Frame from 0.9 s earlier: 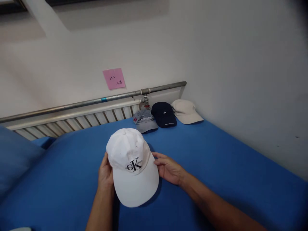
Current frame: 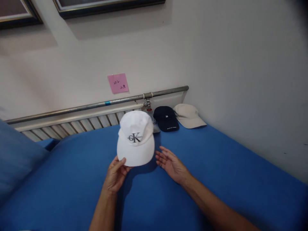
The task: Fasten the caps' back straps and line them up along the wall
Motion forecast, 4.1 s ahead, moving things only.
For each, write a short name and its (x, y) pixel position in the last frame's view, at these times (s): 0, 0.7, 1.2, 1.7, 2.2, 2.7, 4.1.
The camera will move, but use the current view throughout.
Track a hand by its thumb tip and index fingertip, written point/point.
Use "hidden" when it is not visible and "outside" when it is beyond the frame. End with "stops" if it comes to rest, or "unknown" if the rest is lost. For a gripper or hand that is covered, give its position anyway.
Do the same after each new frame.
white CK logo cap: (136, 138) (124, 129) (125, 126) (126, 127) (125, 128) stops
left hand: (128, 158)/(126, 152) (119, 142)/(118, 136) (121, 138)/(119, 133) (121, 138)/(120, 135) (119, 139)/(115, 138) (116, 144)/(114, 141) (47, 219)/(38, 218)
right hand: (161, 151)/(161, 147) (156, 158)/(154, 155) (154, 159)/(152, 157) (153, 160)/(151, 158) (153, 163)/(150, 160) (150, 162)/(148, 160) (150, 170)/(148, 168)

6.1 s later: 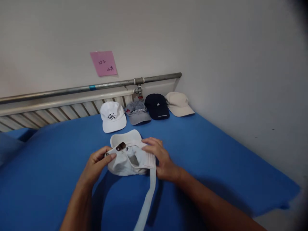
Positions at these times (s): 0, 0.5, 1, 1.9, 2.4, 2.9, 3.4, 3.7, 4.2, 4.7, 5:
pale blue Polo cap: (129, 154) (128, 156) (128, 159) (131, 159) stops
left hand: (115, 154)/(114, 156) (118, 157)/(118, 154) (123, 161)/(120, 161) (127, 160)/(127, 157) (130, 161)/(129, 159) (132, 160)/(132, 160) (132, 159)/(133, 159) (132, 158)/(132, 157) stops
right hand: (146, 163)/(143, 151) (141, 182)/(133, 176) (142, 153)/(139, 159) (139, 158)/(139, 160) (137, 162)/(138, 165) (137, 163)/(137, 165) (136, 163)/(138, 166) (136, 161)/(138, 164) (136, 161)/(138, 163) (135, 161)/(138, 163) (136, 162)/(138, 166)

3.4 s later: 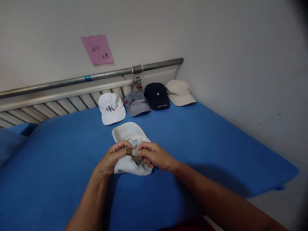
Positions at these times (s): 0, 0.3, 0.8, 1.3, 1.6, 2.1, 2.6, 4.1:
right hand: (135, 152)/(137, 155) (136, 150)/(138, 154) (135, 150)/(137, 152) (135, 150)/(137, 152) (136, 151)/(137, 155) (135, 152)/(136, 155) (138, 156)/(138, 151) (141, 155)/(141, 147)

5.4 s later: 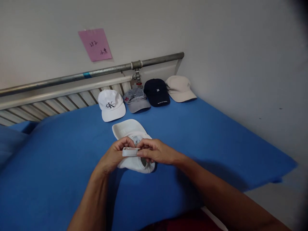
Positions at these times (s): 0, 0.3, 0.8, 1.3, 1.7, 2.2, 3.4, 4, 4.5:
left hand: (137, 150)/(133, 148) (122, 143)/(128, 149) (130, 156)/(123, 156) (129, 155)/(129, 149) (127, 152)/(126, 153) (134, 153)/(132, 150) (136, 147)/(133, 140) stops
right hand: (136, 154)/(138, 153) (135, 151)/(141, 156) (133, 154)/(140, 158) (136, 151)/(143, 155) (140, 148)/(135, 142) (141, 152)/(140, 154) (140, 149)/(141, 152) (138, 151)/(139, 149) (138, 150)/(139, 147)

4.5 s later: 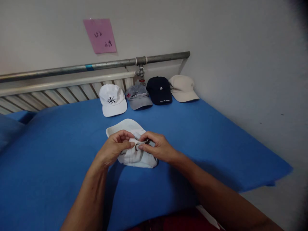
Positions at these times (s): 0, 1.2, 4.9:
pale blue Polo cap: (132, 144) (134, 145) (121, 160)
left hand: (136, 143)/(133, 137) (135, 152)/(136, 152) unknown
right hand: (139, 146)/(140, 144) (144, 151)/(145, 149) (141, 144)/(142, 146)

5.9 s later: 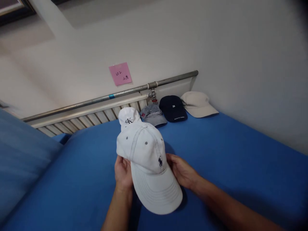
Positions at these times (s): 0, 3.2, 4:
pale blue Polo cap: (148, 164) (158, 177) (162, 165)
right hand: (162, 157)/(161, 157) (171, 143)/(166, 145) (174, 143)/(173, 142)

